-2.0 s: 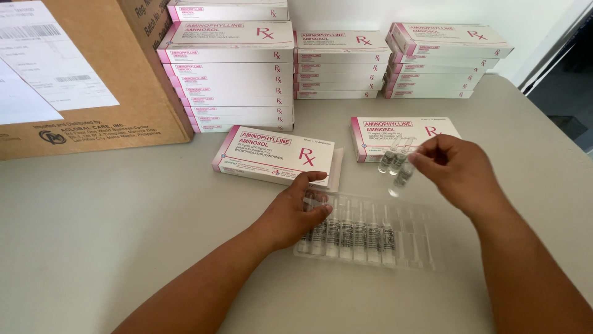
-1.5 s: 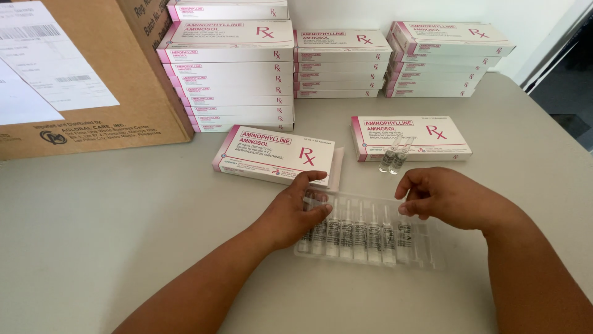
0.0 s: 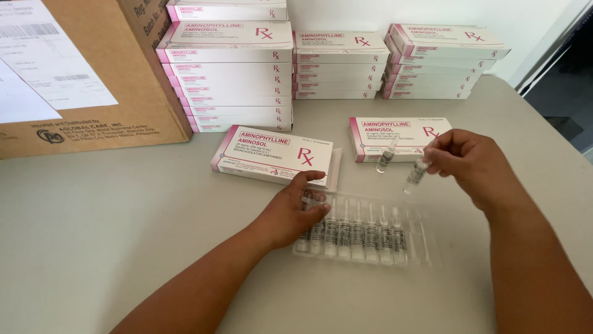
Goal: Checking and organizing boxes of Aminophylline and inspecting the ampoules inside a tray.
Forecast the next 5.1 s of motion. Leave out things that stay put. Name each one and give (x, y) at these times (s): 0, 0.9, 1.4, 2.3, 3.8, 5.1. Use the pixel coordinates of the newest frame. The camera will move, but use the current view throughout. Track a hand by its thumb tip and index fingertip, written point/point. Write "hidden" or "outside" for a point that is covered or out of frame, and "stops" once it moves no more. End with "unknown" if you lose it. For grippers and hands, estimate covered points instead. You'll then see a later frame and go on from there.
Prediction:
clear plastic ampoule tray: (365, 230) (365, 230) (365, 230) (365, 230) (334, 185) (393, 169)
clear glass ampoule: (399, 240) (399, 240) (399, 240) (399, 240) (367, 192) (421, 169)
clear glass ampoule: (417, 173) (413, 243) (413, 241) (413, 241) (381, 192) (434, 167)
clear glass ampoule: (385, 160) (385, 160) (385, 160) (428, 239) (393, 192) (448, 167)
left hand: (327, 208)/(321, 177) (327, 209)/(321, 178) (328, 208)/(322, 176) (327, 207)/(321, 177) (271, 161)/(277, 147) (249, 167)/(230, 145)
right hand: (428, 152)/(428, 152) (405, 230)/(429, 211) (395, 162)/(398, 128) (416, 212)/(421, 208) (395, 174)/(381, 171) (442, 150)/(430, 152)

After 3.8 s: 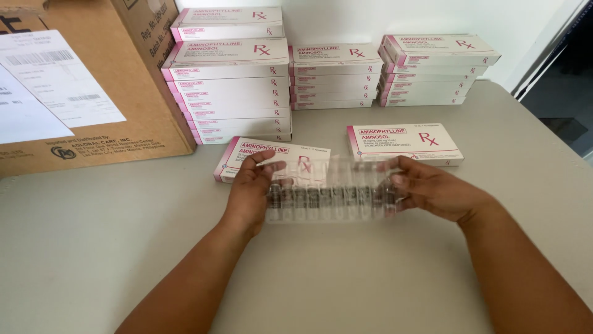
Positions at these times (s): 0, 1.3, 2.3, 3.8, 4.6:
clear plastic ampoule tray: (332, 190) (390, 173) (376, 166) hidden hidden
pink and white Aminophylline box: (275, 161) (274, 166) (274, 165) (309, 173) (312, 173)
clear glass ampoule: (364, 196) (419, 173) (398, 169) hidden hidden
clear glass ampoule: (378, 196) (432, 171) (410, 168) hidden hidden
clear glass ampoule: (390, 196) (445, 170) (420, 167) hidden hidden
left hand: (272, 168)/(277, 154) (251, 175)/(233, 153) (247, 176)/(229, 150) (256, 161)/(250, 147) (258, 163)/(253, 149)
right hand: (392, 178)/(379, 176) (438, 154)/(427, 156) (416, 156)/(407, 151) (378, 175)/(373, 161) (381, 174)/(382, 157)

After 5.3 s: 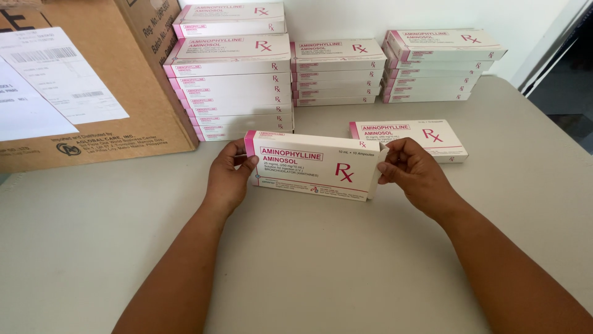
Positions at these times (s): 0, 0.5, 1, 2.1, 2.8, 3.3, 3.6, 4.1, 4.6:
pink and white Aminophylline box: (313, 167) (313, 166) (313, 166) (313, 166) (316, 164) (316, 163) (317, 163) (323, 158) (320, 163)
left hand: (256, 159)/(254, 143) (255, 159)/(254, 144) (257, 159)/(254, 145) (257, 159)/(255, 146) (260, 160)/(257, 145) (261, 161)/(258, 147) (261, 161)/(259, 147) (264, 160)/(259, 144) (267, 158)/(263, 153)
right hand: (383, 163)/(382, 154) (381, 161)/(384, 157) (382, 163)/(388, 166) (383, 160)/(390, 146) (379, 180)/(382, 172) (380, 180)/(379, 173) (376, 179)/(381, 173) (381, 171)/(387, 168) (383, 170)/(382, 163)

